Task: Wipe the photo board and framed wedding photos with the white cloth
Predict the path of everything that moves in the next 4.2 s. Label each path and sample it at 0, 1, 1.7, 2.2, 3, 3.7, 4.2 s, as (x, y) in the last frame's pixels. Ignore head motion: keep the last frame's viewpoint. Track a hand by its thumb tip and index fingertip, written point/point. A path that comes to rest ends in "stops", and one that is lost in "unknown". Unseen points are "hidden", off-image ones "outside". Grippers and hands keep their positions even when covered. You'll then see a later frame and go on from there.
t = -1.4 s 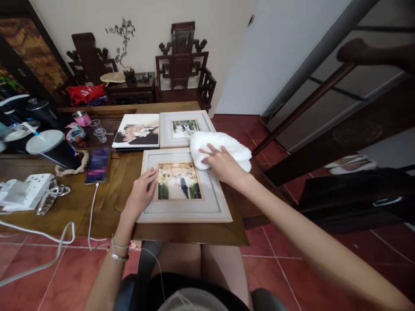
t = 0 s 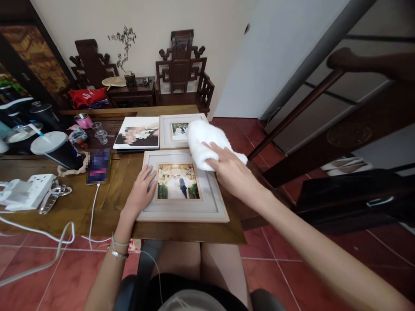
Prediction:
white cloth: (211, 144) (201, 147) (200, 176) (201, 180) (172, 159) (181, 177) (217, 198)
left hand: (157, 181)/(160, 171) (156, 181)/(158, 172) (157, 181)/(159, 172) (156, 181)/(157, 168) (154, 177)/(153, 161) (154, 177)/(155, 167) (156, 179)/(157, 169)
right hand: (225, 167)/(198, 163) (197, 165)/(184, 158) (196, 196)/(181, 192) (200, 207)/(182, 203) (160, 175)/(156, 177) (175, 199)/(163, 198) (202, 220)/(191, 219)

